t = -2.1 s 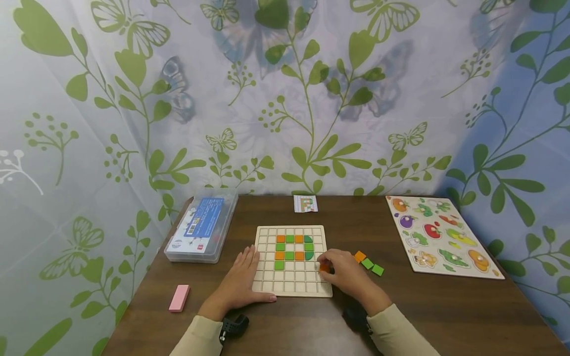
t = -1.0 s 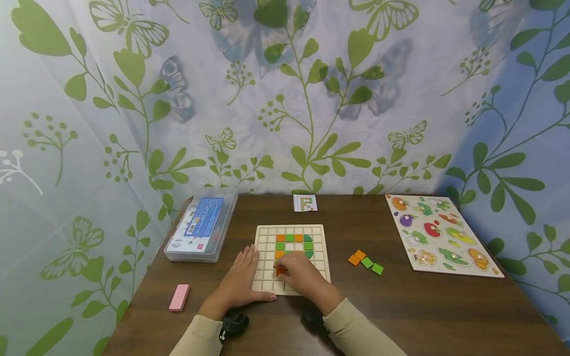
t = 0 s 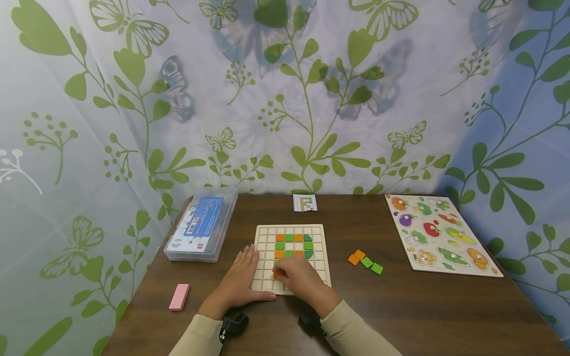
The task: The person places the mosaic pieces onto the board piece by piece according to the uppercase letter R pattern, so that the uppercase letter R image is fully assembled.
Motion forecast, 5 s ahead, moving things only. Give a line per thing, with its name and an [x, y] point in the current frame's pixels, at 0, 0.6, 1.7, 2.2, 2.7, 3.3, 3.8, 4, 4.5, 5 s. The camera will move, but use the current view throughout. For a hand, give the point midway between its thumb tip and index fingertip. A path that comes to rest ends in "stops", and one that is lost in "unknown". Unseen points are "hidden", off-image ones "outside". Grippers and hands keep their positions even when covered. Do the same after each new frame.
green square mosaic tile: [377, 268] [377, 268] [377, 268] [377, 268] [377, 268] [377, 268] [377, 268] [377, 267] [364, 268] [340, 266]
right hand: [278, 277] [285, 273] [348, 254] [365, 255] [371, 261] [375, 267] [377, 269] [376, 268] [365, 268] [339, 267]

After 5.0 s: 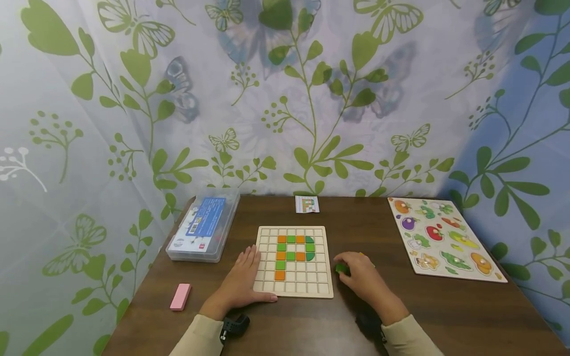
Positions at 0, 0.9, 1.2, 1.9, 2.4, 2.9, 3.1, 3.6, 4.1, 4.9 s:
green square mosaic tile: [342, 268] [285, 282] [280, 284] stops
right hand: [341, 269] [284, 284] [279, 287] [279, 288] [281, 287] [287, 281] [294, 275] [326, 261] [354, 254] [368, 256]

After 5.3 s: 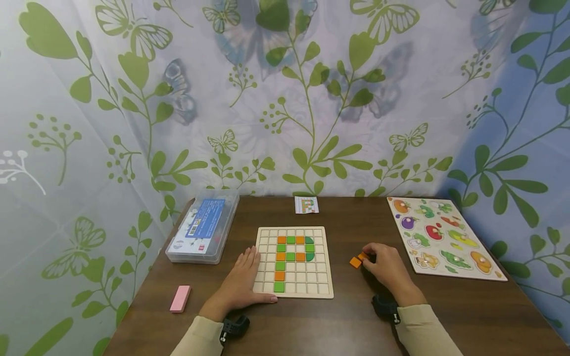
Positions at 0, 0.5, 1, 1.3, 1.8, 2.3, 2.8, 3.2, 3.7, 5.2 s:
orange square mosaic tile: [362, 256] [362, 257] [362, 256] [362, 256] [364, 255] [359, 256] [336, 257] [312, 261] [296, 264] [290, 264]
right hand: [368, 258] [368, 259] [368, 258] [368, 258] [369, 257] [364, 256] [338, 258] [314, 262] [298, 267] [292, 269]

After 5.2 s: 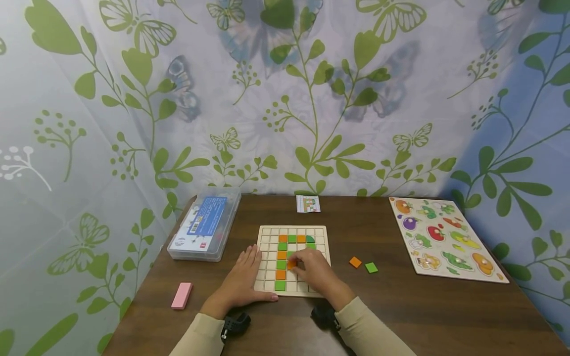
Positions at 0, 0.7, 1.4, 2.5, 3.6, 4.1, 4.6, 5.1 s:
right hand: [293, 268] [294, 267] [308, 261] [361, 257] [369, 266] [371, 268] [369, 267] [364, 266]

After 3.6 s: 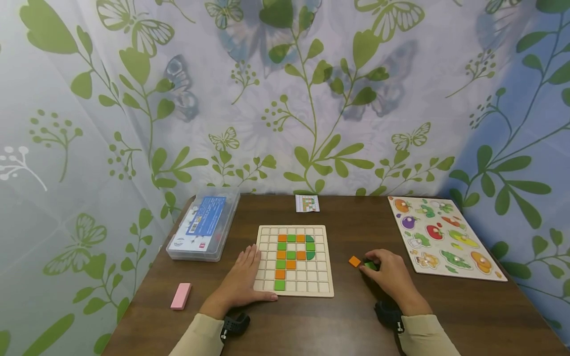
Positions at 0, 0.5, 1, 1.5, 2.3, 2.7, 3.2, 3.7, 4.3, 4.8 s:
green square mosaic tile: [371, 265] [370, 266] [368, 266] [363, 264] [332, 263] [313, 267] [303, 271] stops
right hand: [368, 265] [370, 268] [368, 266] [363, 265] [332, 265] [312, 270] [301, 276] [300, 278] [301, 277] [306, 272]

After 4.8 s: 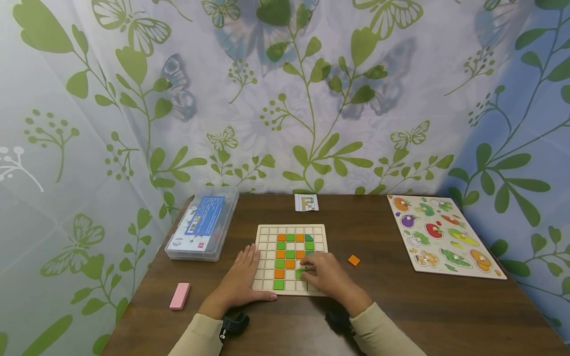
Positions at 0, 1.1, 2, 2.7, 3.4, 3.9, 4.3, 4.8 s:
orange square mosaic tile: [354, 260] [354, 260] [354, 260] [354, 260] [354, 258] [348, 263] [333, 269] [314, 282]
right hand: [305, 271] [351, 253] [358, 255] [357, 260] [357, 262] [351, 265] [336, 270] [318, 283]

